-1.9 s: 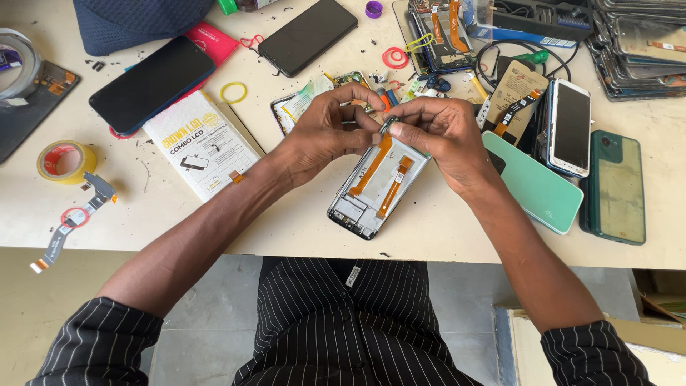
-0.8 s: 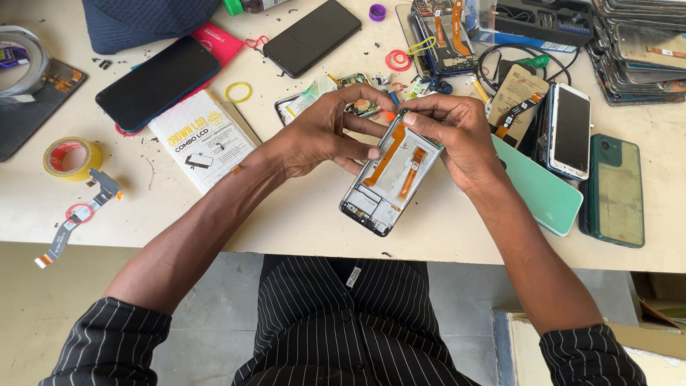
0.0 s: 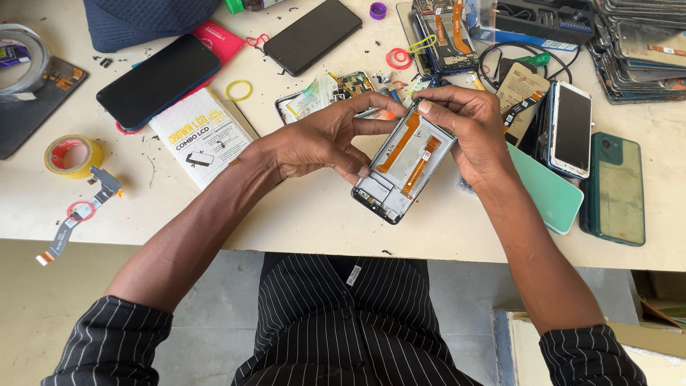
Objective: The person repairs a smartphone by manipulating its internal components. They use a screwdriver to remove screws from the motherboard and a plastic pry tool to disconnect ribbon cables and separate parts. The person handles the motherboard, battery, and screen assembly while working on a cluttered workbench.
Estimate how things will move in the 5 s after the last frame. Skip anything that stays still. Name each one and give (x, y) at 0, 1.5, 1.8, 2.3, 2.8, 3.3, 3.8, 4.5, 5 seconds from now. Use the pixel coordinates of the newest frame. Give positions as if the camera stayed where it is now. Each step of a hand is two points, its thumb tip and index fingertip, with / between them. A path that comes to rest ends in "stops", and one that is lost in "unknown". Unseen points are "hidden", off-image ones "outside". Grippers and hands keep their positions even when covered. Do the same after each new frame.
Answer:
phone screen assembly with orange ribbon cables: (404, 163) (397, 181) (393, 186) (387, 190) (381, 176) (385, 122) (356, 113) (370, 185) (362, 200)
left hand: (359, 179)/(402, 109) (381, 157)/(374, 158) (383, 148)/(374, 160) (382, 133)/(382, 155) (375, 108)/(376, 117) (317, 66)/(370, 98) (359, 93)/(360, 79) (389, 173)/(405, 128) (396, 152)/(392, 139)
right hand: (423, 110)/(418, 97) (406, 129)/(401, 116) (401, 136)/(395, 120) (395, 138)/(391, 121) (404, 129)/(395, 110) (438, 96)/(428, 85) (410, 119)/(399, 124) (403, 120)/(393, 104) (352, 108)/(345, 92)

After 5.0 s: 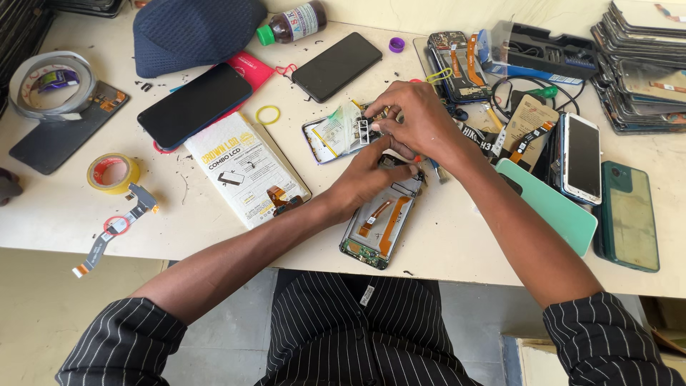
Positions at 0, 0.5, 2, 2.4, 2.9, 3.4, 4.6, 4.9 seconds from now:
green motherboard: (382, 113) (379, 116) (394, 106) (363, 108) (359, 107) (379, 121) (391, 121) (390, 119)
opened phone body with battery: (345, 131) (349, 129) (372, 145) (364, 154) stops
left hand: (417, 170)/(412, 158) (403, 177)/(404, 168) (376, 110)/(367, 63) (352, 105)/(357, 76) (346, 102)/(357, 78) (363, 112)/(373, 108) (392, 133)/(387, 102) (395, 131)/(391, 95)
right hand: (375, 128)/(369, 114) (400, 111)/(392, 99) (404, 114)/(402, 100) (391, 133)/(389, 122) (378, 127)/(379, 116) (405, 112)/(399, 109) (405, 125)/(407, 123) (404, 127)/(398, 118)

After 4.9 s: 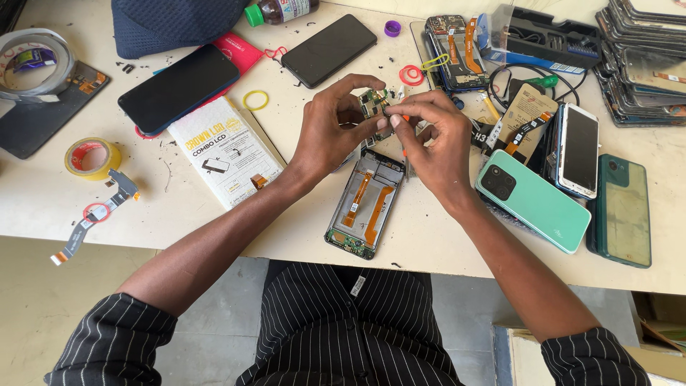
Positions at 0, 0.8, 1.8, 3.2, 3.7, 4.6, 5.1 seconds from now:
green motherboard: (376, 112) (382, 120) (386, 119) (383, 120) stops
left hand: (386, 123)/(382, 86) (390, 130)/(387, 114) (392, 134)/(397, 103) (393, 135)/(398, 109) stops
right hand: (395, 120)/(389, 110) (403, 128)/(400, 117) (406, 132)/(408, 125) stops

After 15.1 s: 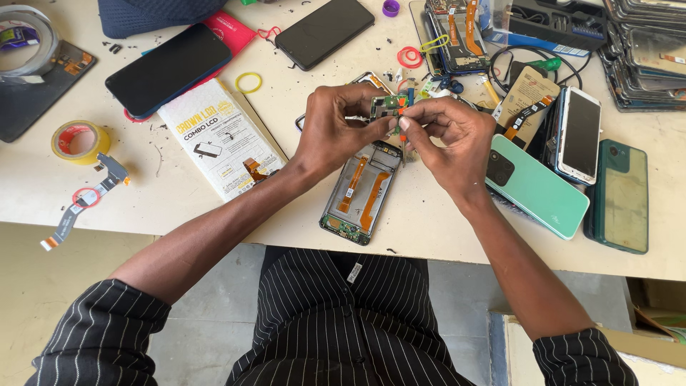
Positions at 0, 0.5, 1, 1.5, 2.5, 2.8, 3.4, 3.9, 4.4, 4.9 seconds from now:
green motherboard: (388, 108) (387, 108) (387, 107) (386, 107) (386, 104) (352, 68) (328, 74) (323, 71) (361, 104) (377, 129)
left hand: (390, 124)/(392, 106) (390, 122)/(390, 105) (390, 121)/(387, 109) (391, 121)/(392, 105) (392, 114)/(378, 123) (358, 76)/(362, 63) (336, 76)/(334, 47) (329, 75)/(330, 43) (363, 104)/(374, 85) (389, 129)/(398, 102)
right hand: (405, 122)/(406, 112) (404, 121)/(408, 112) (404, 124)/(407, 113) (404, 123)/(408, 110) (408, 112)/(410, 100) (411, 109)/(406, 94) (366, 105)/(362, 97) (353, 107)/(349, 97) (396, 103)/(389, 98) (421, 105)/(415, 94)

